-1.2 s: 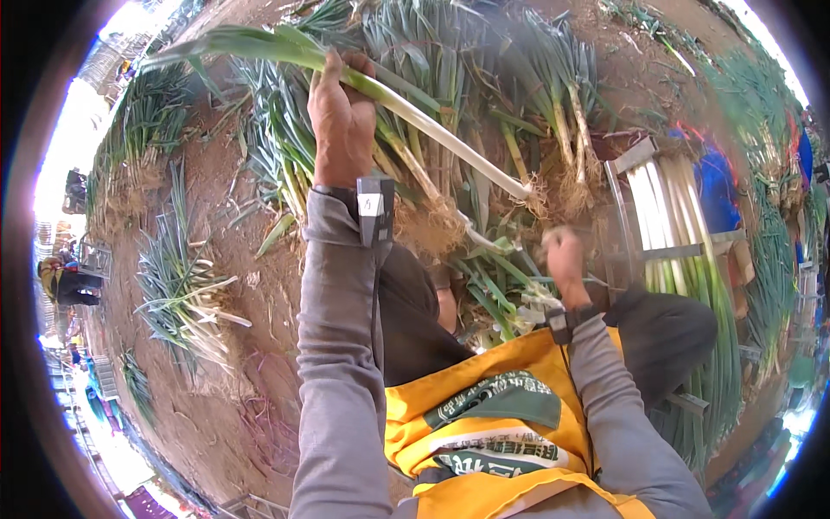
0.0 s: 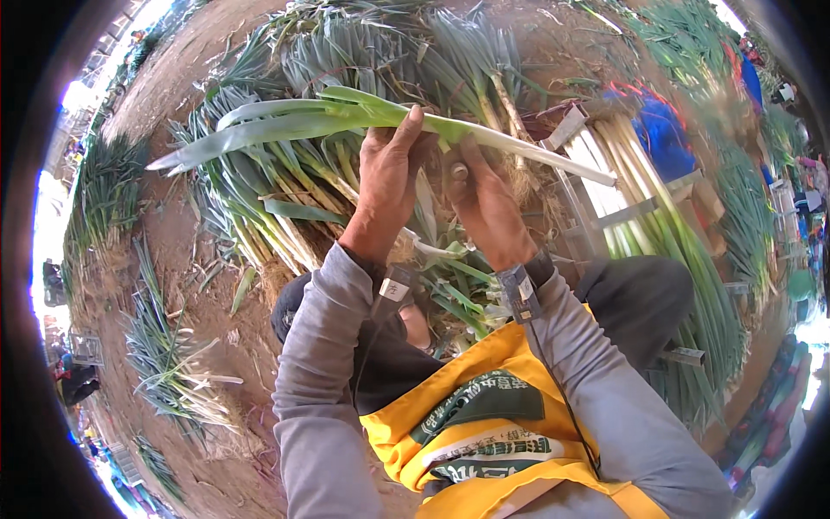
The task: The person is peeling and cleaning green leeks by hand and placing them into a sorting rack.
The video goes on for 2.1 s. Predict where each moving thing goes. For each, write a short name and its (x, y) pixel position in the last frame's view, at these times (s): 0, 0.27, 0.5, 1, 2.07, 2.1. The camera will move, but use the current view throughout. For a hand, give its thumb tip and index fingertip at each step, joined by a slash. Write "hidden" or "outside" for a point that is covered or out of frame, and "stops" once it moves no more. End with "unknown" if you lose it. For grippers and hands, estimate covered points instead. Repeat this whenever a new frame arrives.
long green leek with white stalk: (405, 119) (393, 115) (315, 117) (307, 129) (342, 121) (340, 122)
thin outer leek leaf strip: (450, 134) (443, 160) (453, 233) (468, 299) hidden hidden
left hand: (414, 109)/(415, 112) (393, 102)/(397, 96) (292, 102)/(292, 91) (303, 114)/(310, 101) (278, 116)/(302, 102) (275, 119)/(303, 101)
right hand: (471, 142)/(461, 135) (472, 165)/(465, 168) (452, 287)/(455, 290) (438, 216)/(441, 200) (442, 207)/(436, 194) (440, 186)/(433, 172)

